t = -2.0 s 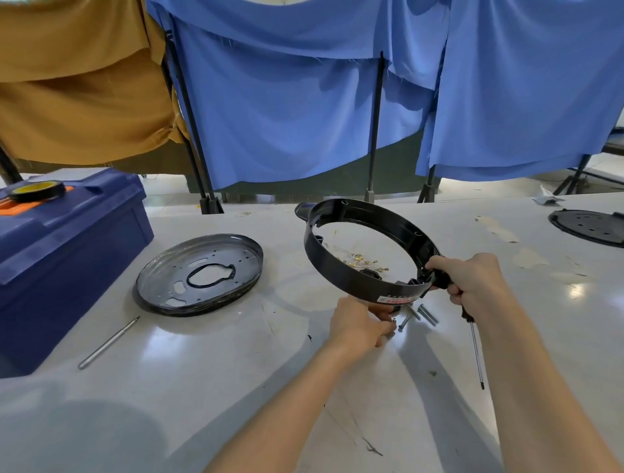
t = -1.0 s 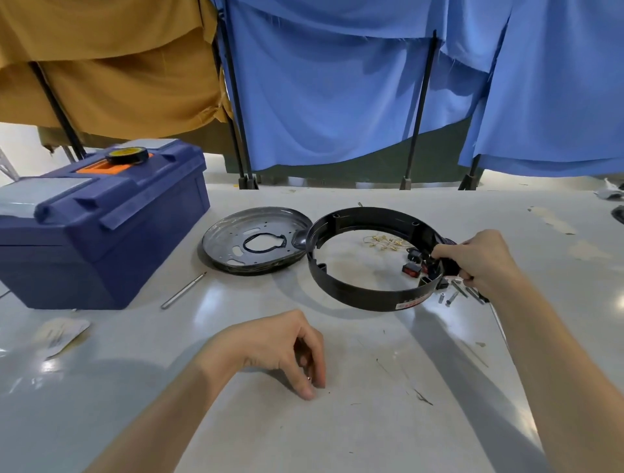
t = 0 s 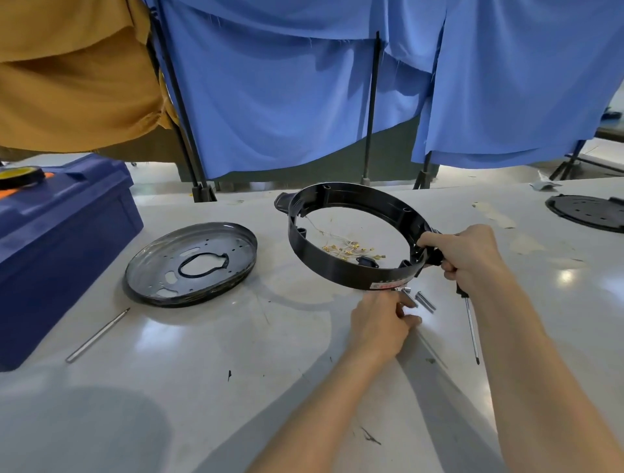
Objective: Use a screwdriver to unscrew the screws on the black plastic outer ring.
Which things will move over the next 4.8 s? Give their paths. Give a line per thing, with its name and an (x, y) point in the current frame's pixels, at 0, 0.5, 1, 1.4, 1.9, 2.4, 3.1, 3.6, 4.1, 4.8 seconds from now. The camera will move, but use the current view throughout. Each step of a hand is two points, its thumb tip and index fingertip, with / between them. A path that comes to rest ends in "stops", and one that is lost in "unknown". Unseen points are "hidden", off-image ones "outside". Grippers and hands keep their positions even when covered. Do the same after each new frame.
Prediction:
black plastic outer ring: (358, 236) (347, 246) (313, 253) (292, 240) (286, 242) (309, 254) (299, 266) (286, 261) (268, 274) (253, 297)
green-handled screwdriver: (466, 300) (464, 291) (435, 286) (433, 285) (431, 285) (409, 243) (426, 290) (402, 236) (387, 249) (379, 265)
small metal nut: (376, 323) (414, 319) stops
left hand: (419, 309)/(412, 300) (341, 296)/(312, 306) (248, 283)/(256, 273) (216, 259)/(225, 245) (210, 250)/(215, 243) (221, 258)/(234, 239) (222, 283)/(227, 256) (206, 264)/(215, 235) (202, 216)/(256, 203) (290, 226)/(298, 226)
right hand: (419, 245)/(442, 249) (408, 240)/(421, 248) (373, 232)/(387, 233) (370, 231)/(376, 232) (362, 268)/(368, 264) (392, 230)/(384, 224) (377, 241)/(371, 230) (347, 225)/(359, 188) (346, 234)/(350, 227) (326, 233)/(325, 213)

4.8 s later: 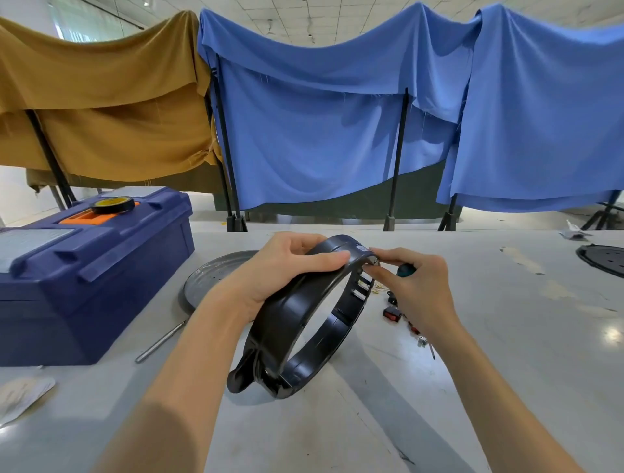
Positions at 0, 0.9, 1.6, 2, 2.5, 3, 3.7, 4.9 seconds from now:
black plastic outer ring: (307, 316) (324, 359) (324, 361) (320, 362) (319, 360) (322, 364) (322, 359) (323, 370)
green-handled screwdriver: (414, 297) (440, 304) (423, 313) (414, 315) (405, 312) (404, 319) (402, 310) (402, 323)
left hand: (348, 259)/(350, 259) (381, 406)/(376, 400) (385, 402)/(373, 394) (359, 449)/(362, 437) (373, 421)/(359, 420) (384, 403)/(361, 416) (388, 387)/(367, 407) (385, 370)/(366, 423)
right hand: (368, 266)/(368, 249) (481, 221)/(459, 261) (451, 236)/(430, 275) (436, 244)/(421, 285) (421, 240)/(412, 283) (416, 243)/(409, 289) (411, 232)/(405, 279) (412, 254)/(409, 300)

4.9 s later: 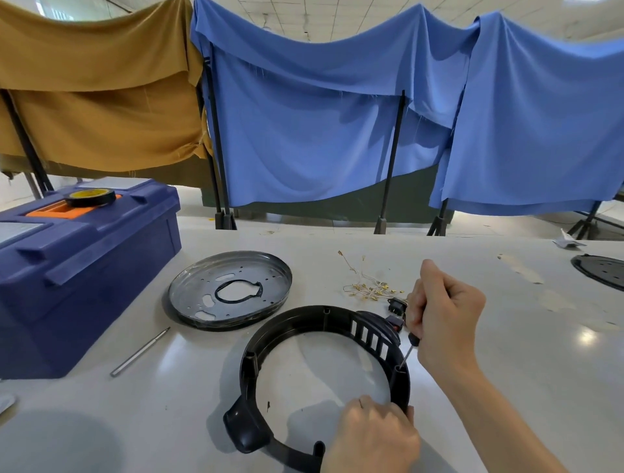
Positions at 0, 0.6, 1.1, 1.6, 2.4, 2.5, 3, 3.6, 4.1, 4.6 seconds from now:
black plastic outer ring: (324, 387) (322, 391) (321, 393) (316, 381) (332, 345) (330, 340) (328, 317) (316, 314) (319, 316) (303, 302)
green-handled screwdriver: (414, 339) (410, 333) (413, 335) (454, 306) (438, 378) (433, 377) (438, 323) (424, 247) (410, 250) (409, 254)
left hand: (393, 389)/(371, 448) (384, 364)/(405, 323) (384, 344)/(399, 324) (385, 333)/(395, 312) (367, 249)/(375, 292) (400, 262)/(405, 296) (344, 232)/(357, 245) (305, 232)/(319, 238) (310, 231)/(325, 238) (303, 226)/(312, 229)
right hand: (426, 263)/(423, 314) (410, 256)/(409, 303) (416, 262)/(421, 308) (483, 228)/(490, 263) (397, 290)/(390, 320) (394, 283)/(385, 316) (445, 244)/(445, 267) (497, 225)/(470, 229) (486, 225)/(454, 232) (457, 249)/(432, 253)

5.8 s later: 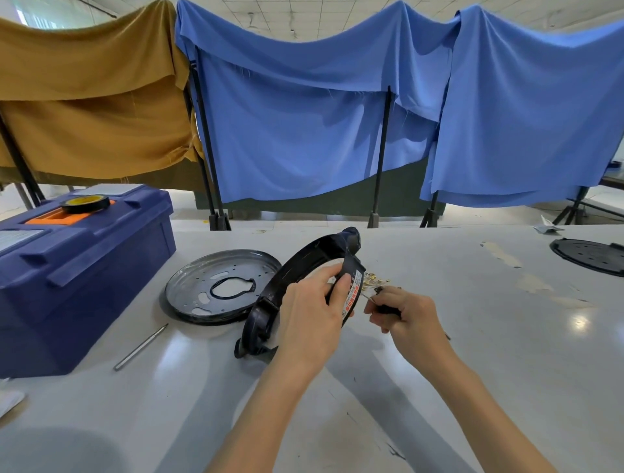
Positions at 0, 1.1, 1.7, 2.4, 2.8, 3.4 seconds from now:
black plastic outer ring: (302, 295) (314, 300) (310, 348) (309, 354) stops
green-handled screwdriver: (392, 311) (419, 322) (468, 346) (501, 321) (485, 341) (467, 356)
small silver screw: hidden (376, 306) (420, 335) (421, 341) stops
left hand: (348, 272)/(352, 266) (361, 287)/(364, 272) (357, 433)/(363, 381) (347, 463)/(362, 391) outside/(374, 405) (392, 358)/(382, 352)
right hand: (380, 318)/(366, 316) (408, 329)/(408, 338) (454, 344)/(472, 361) (448, 334)/(484, 338) (478, 325)/(482, 325) (463, 322)/(474, 343)

